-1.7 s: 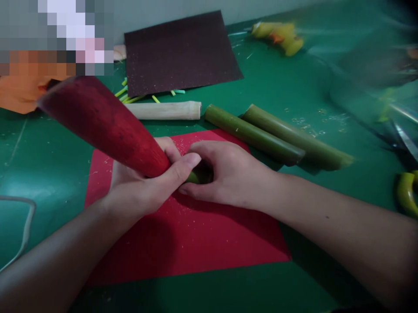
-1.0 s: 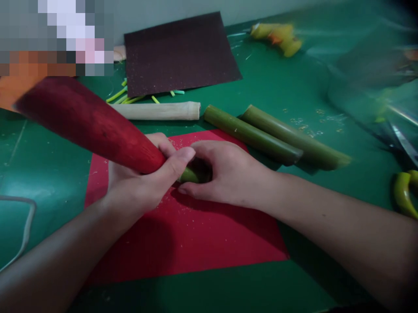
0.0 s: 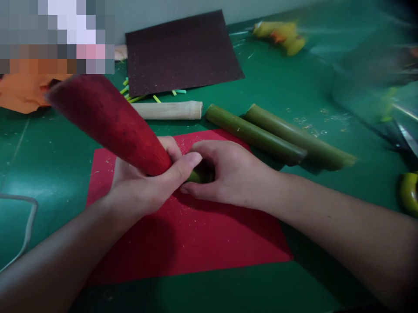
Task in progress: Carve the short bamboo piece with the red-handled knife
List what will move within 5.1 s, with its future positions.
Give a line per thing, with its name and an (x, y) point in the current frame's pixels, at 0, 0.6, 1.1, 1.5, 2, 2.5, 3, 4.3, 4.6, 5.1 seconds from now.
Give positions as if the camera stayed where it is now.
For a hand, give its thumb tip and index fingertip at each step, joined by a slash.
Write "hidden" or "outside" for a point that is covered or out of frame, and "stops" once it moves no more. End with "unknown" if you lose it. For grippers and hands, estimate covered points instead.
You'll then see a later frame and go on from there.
red-handled carving knife: (119, 129) (102, 128) (119, 127) (103, 135) (66, 103) (118, 113) (117, 144) (109, 149) (113, 134) (110, 141)
short carved green bamboo piece: (193, 177) (188, 175) (192, 177) (187, 175) (179, 174) (174, 182) (174, 195) (182, 191) (182, 187) (183, 190)
left hand: (199, 149)/(182, 171) (196, 141)/(182, 164) (198, 149)/(183, 170) (195, 138)/(183, 159) (176, 127)/(162, 160) (187, 143)/(168, 166) (200, 172)/(181, 177) (196, 174)/(181, 184) (187, 167)/(170, 185) (197, 171)/(178, 187)
right hand: (182, 185)/(189, 172) (183, 185)/(185, 169) (182, 185)/(192, 174) (183, 185)/(185, 169) (185, 186)/(185, 169) (196, 182)/(179, 171) (198, 186)/(186, 179) (182, 194)/(179, 178) (181, 194)/(178, 177) (182, 192)/(184, 181)

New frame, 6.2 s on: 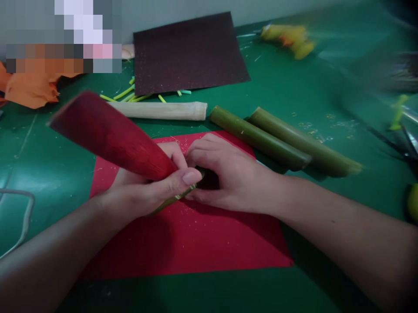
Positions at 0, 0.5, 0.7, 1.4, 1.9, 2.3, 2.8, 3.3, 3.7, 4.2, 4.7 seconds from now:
red-handled carving knife: (120, 142) (118, 142) (118, 141) (117, 143) (118, 142) (119, 139) (114, 137) (104, 153) (113, 145) (114, 146) (110, 150)
short carved green bamboo piece: (185, 192) (184, 192) (185, 192) (184, 192) (184, 194) (185, 193) (186, 192) (185, 193) (185, 194) (186, 192) (195, 183)
left hand: (204, 172)/(185, 184) (206, 173)/(189, 182) (207, 172)/(189, 181) (203, 169)/(184, 184) (206, 174)/(185, 185) (208, 172)/(185, 186) (207, 175)/(179, 188) (202, 174)/(185, 185) (207, 173)/(188, 182) (207, 172)/(189, 180) (193, 166)/(185, 184)

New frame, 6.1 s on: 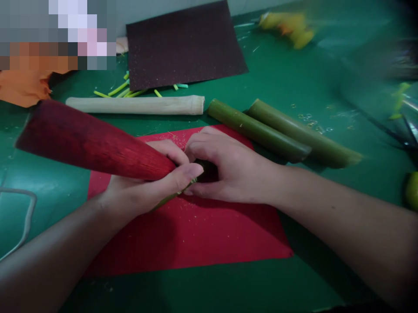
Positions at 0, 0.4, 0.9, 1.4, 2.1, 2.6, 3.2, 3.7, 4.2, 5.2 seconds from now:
red-handled carving knife: (103, 147) (103, 150) (106, 146) (96, 151) (111, 140) (110, 139) (118, 126) (114, 129) (105, 141) (128, 124)

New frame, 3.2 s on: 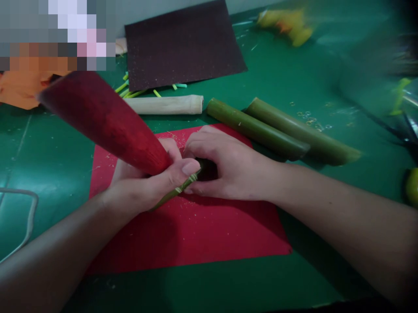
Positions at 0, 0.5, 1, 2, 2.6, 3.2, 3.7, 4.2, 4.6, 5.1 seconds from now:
red-handled carving knife: (118, 126) (113, 129) (105, 141) (127, 124) (126, 124) (118, 131) (121, 129) (111, 139) (98, 148) (105, 164)
left hand: (201, 162)/(182, 178) (198, 159)/(185, 176) (199, 166)/(189, 176) (196, 160)/(182, 179) (198, 162)/(184, 180) (191, 162)/(185, 176) (194, 164)/(189, 174) (171, 164)/(186, 167) (171, 159)/(176, 159) (182, 174)/(186, 173)
right hand: (186, 186)/(190, 173) (185, 185)/(192, 173) (184, 186)/(193, 173) (186, 185)/(192, 174) (186, 185)/(190, 173) (185, 184)/(185, 173) (186, 185)/(189, 174) (185, 187)/(186, 172) (186, 187)/(180, 169) (187, 186)/(185, 173)

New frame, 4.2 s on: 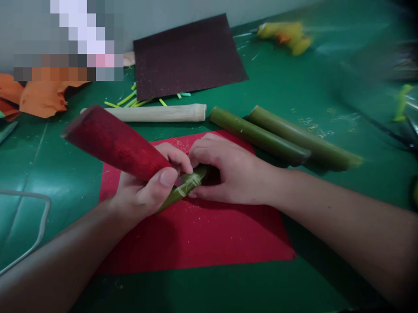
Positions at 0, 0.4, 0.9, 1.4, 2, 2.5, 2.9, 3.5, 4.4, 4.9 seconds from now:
red-handled carving knife: (125, 149) (113, 157) (119, 171) (128, 164) (122, 143) (124, 159) (128, 142) (124, 155) stops
left hand: (178, 171)/(191, 173) (178, 166)/(182, 166) (188, 180)/(190, 178) (194, 175)/(194, 179) (181, 157)/(178, 174) (192, 166)/(192, 175) (186, 159)/(180, 182) (194, 166)/(193, 171) stops

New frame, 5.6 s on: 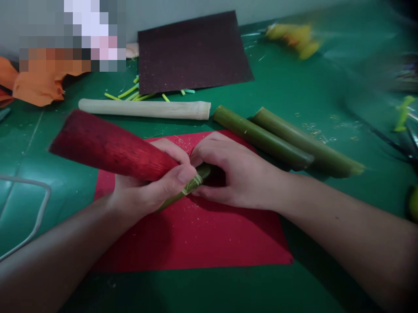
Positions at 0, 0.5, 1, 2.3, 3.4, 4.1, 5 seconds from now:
red-handled carving knife: (118, 152) (128, 132) (125, 142) (128, 129) (125, 131) (125, 139) (125, 136)
left hand: (190, 168)/(193, 171) (192, 152)/(183, 176) (197, 159)/(194, 173) (190, 153)/(185, 176) (185, 156)/(183, 178) (196, 162)/(191, 175) (192, 158)/(189, 173)

